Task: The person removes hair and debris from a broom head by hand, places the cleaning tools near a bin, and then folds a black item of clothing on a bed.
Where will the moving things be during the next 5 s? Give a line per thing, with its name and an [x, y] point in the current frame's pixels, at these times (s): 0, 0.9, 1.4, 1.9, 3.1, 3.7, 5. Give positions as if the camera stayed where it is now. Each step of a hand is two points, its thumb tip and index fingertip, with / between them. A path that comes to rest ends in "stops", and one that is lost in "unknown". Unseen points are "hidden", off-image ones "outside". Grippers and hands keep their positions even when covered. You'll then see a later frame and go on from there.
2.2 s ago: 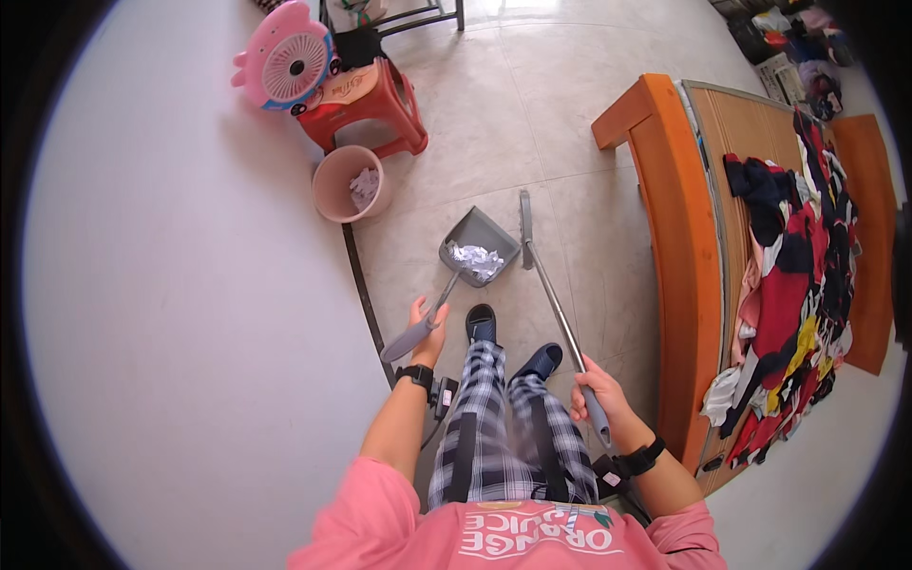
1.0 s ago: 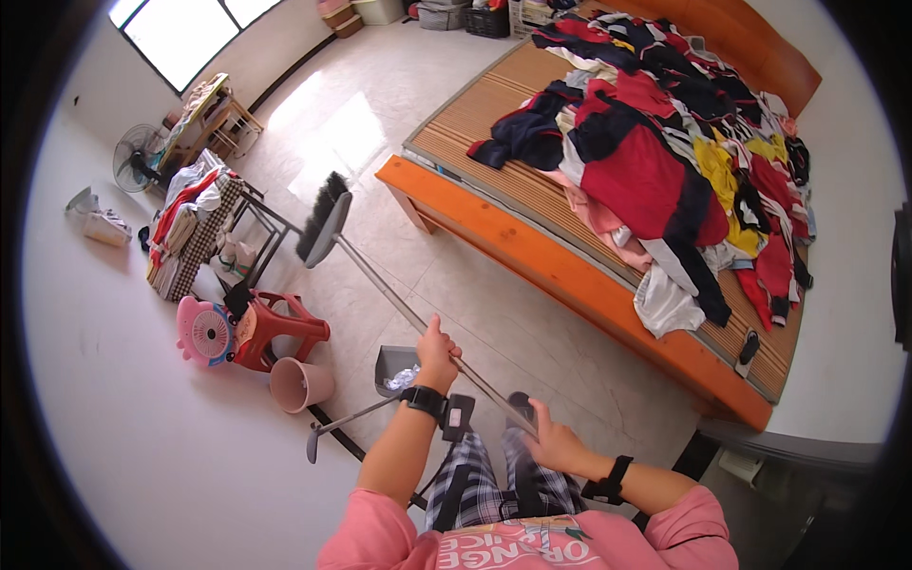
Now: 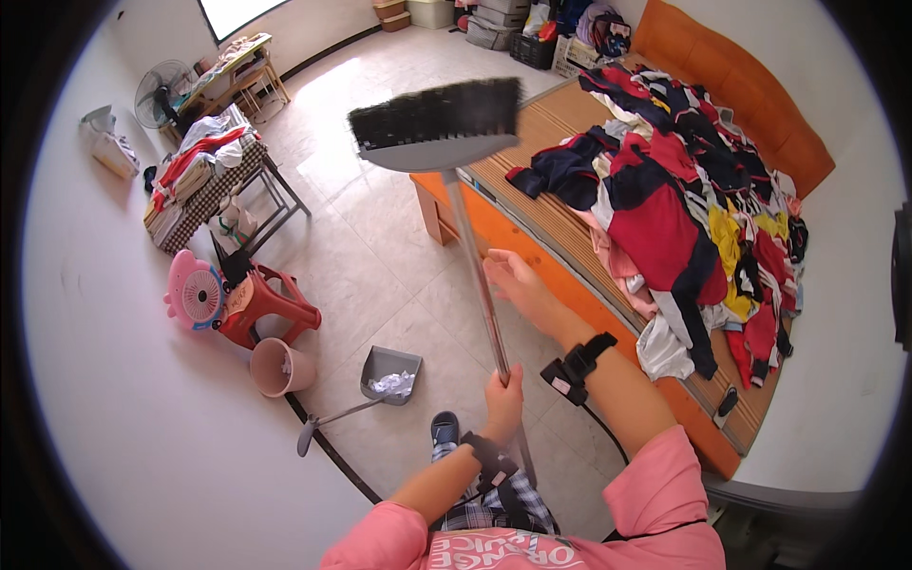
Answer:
grey broom with black bristles: [453, 185] [492, 303] [502, 304] [510, 336] [559, 347] [568, 347] [569, 349]
left hand: [518, 364]/[517, 379] [407, 352]/[451, 346] [453, 360]/[457, 348] [436, 369]/[441, 351] [498, 353]/[496, 339] [500, 351]/[501, 349] [447, 339]/[444, 333]
right hand: [491, 263]/[490, 259] [517, 366]/[524, 365] [515, 381]/[527, 365] [549, 357]/[545, 328] [577, 352]/[588, 333] [583, 354]/[593, 337] [597, 357]/[610, 333]

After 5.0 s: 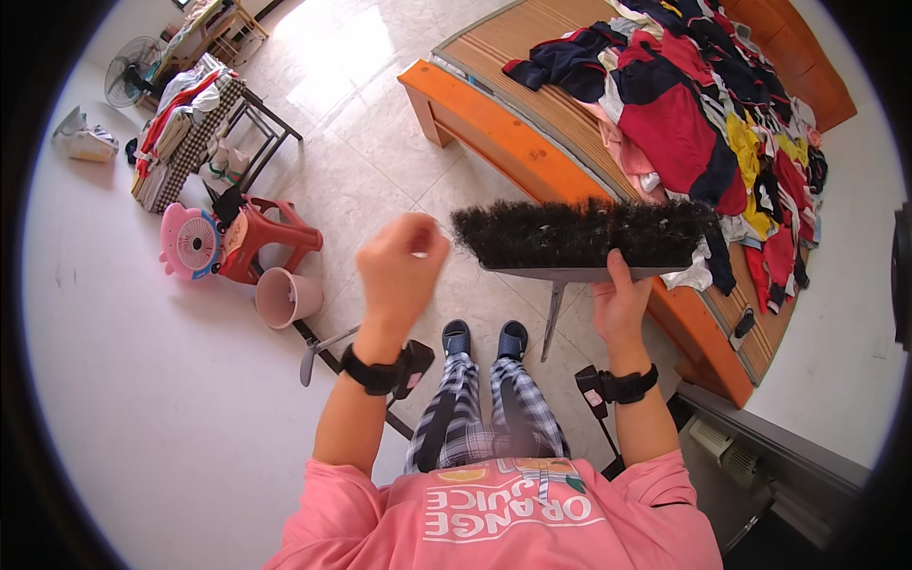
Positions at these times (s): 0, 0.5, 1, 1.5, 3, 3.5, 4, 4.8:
grey broom with black bristles: [581, 245] [594, 250] [584, 265] [578, 272] [578, 267] [577, 251] [579, 248] [583, 246]
left hand: [434, 234]/[430, 227] [431, 241]/[433, 235] [522, 260]/[523, 255] [516, 262]/[515, 252] [535, 264]/[538, 254] [532, 259]/[537, 247] [553, 244]/[548, 228] [491, 201]/[494, 199]
right hand: [613, 255]/[628, 228] [628, 261]/[640, 237] [602, 281]/[620, 258] [592, 286]/[614, 265] [570, 289]/[593, 258] [595, 267]/[613, 249] [587, 263]/[602, 246] [594, 257]/[609, 241]

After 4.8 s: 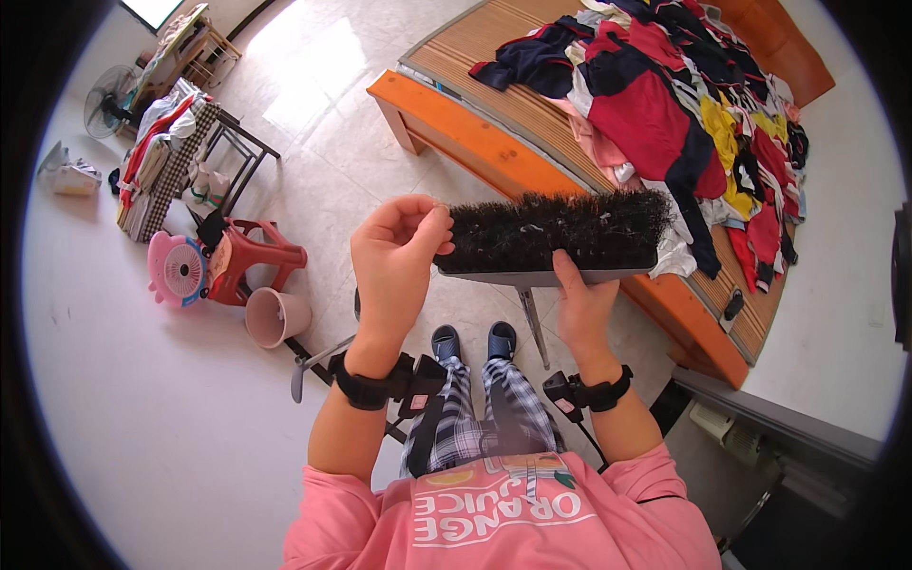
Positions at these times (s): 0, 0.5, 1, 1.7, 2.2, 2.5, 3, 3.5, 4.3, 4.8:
grey broom with black bristles: [544, 245] [532, 250] [528, 252] [525, 258] [524, 254] [528, 253] [527, 259] [534, 254] [528, 262] [527, 288]
left hand: [442, 212]/[446, 209] [491, 241]/[489, 227] [485, 252]/[480, 237] [468, 242]/[463, 237] [493, 254]/[493, 245] [502, 258]/[497, 240] [422, 226]/[424, 219] [510, 264]/[510, 250] [438, 244]/[440, 240] [472, 270]/[487, 260]
right hand: [556, 255]/[572, 238] [540, 261]/[557, 244] [538, 265]/[558, 243] [530, 276]/[547, 252] [534, 270]/[554, 247] [531, 271]/[551, 246] [539, 272]/[557, 253] [533, 274]/[546, 253] [556, 262]/[567, 242] [553, 295]/[564, 260]

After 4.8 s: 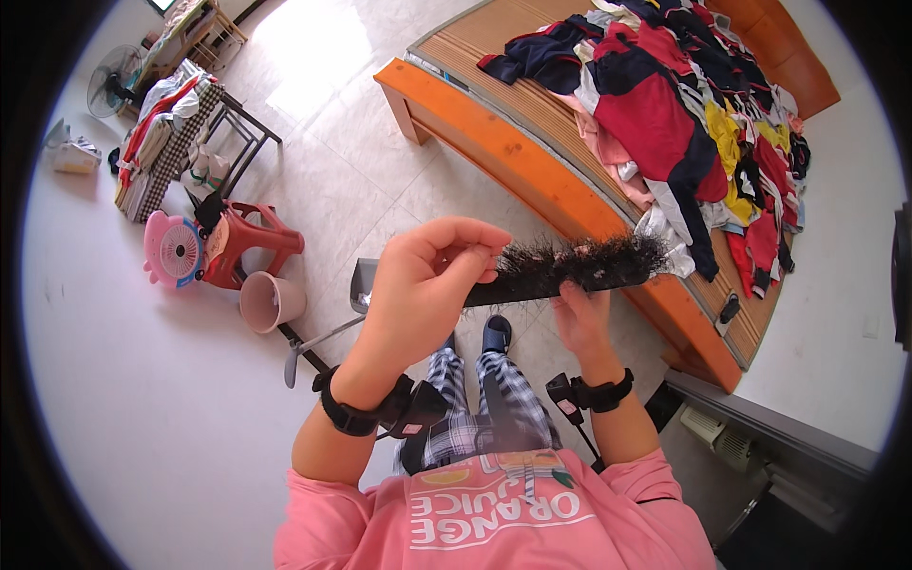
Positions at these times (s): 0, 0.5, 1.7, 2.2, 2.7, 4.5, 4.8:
grey broom with black bristles: [534, 275] [534, 282] [515, 272] [514, 272] [519, 271] [524, 261] [523, 258]
left hand: [487, 249]/[501, 239] [495, 266]/[499, 244] [418, 227]/[424, 214] [474, 252]/[480, 238] [474, 264]/[482, 244] [479, 265]/[482, 254] [441, 248]/[438, 244]
right hand: [560, 283]/[572, 249] [566, 289]/[568, 251] [561, 271]/[568, 234] [536, 274]/[550, 244] [542, 272]/[556, 241] [558, 261]/[570, 234] [554, 257]/[566, 235]

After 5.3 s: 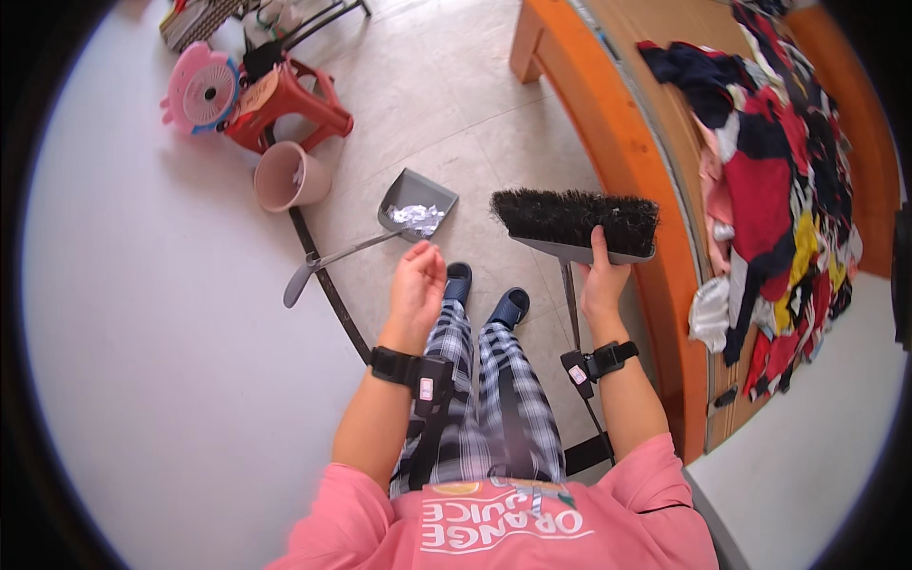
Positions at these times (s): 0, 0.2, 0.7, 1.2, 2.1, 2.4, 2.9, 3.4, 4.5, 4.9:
grey broom with black bristles: [573, 231] [529, 204] [480, 175] [469, 186] [461, 199] [459, 193] [454, 184] stops
left hand: [429, 246]/[424, 241] [419, 249]/[416, 247] [402, 211]/[402, 211] [400, 216]/[401, 219] [409, 201]/[405, 201] [436, 182]/[430, 173] [442, 176]/[435, 171] [438, 181]/[431, 176] [434, 184]/[427, 176] [434, 188]/[428, 180]
right hand: [597, 228]/[605, 221] [544, 197]/[556, 196] [487, 164]/[496, 166] [472, 175]/[479, 176] [464, 184]/[469, 185] [460, 185]/[463, 186] [457, 178]/[456, 179] [452, 171]/[451, 180] [451, 181]/[453, 185] [447, 188]/[448, 186]

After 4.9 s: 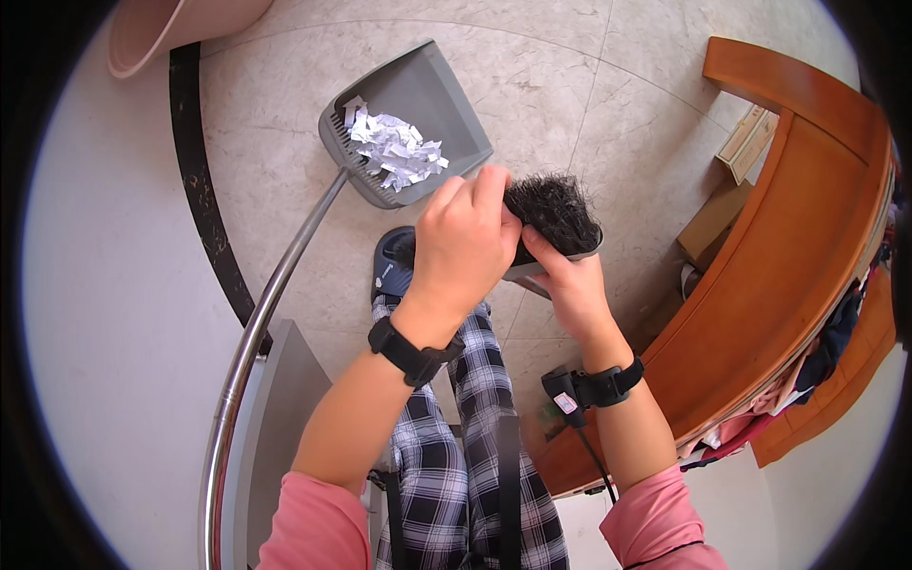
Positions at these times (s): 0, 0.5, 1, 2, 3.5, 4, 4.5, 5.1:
grey broom with black bristles: [537, 218] [517, 229] [525, 231] [524, 245] [514, 228] [509, 223] [536, 205] [532, 192]
left hand: [495, 206]/[499, 183] [470, 191]/[476, 179] [501, 210]/[500, 196] [492, 214]/[494, 209] [362, 143]/[362, 139] [372, 147]/[361, 147] [541, 213]/[526, 185] [536, 203]/[519, 175]
right hand: [527, 231]/[527, 212] [548, 220]/[545, 203] [542, 224]/[539, 207] [560, 241]/[558, 225] [550, 208]/[548, 193] [548, 190]/[536, 184] [578, 194]/[533, 192] [582, 178]/[529, 181]

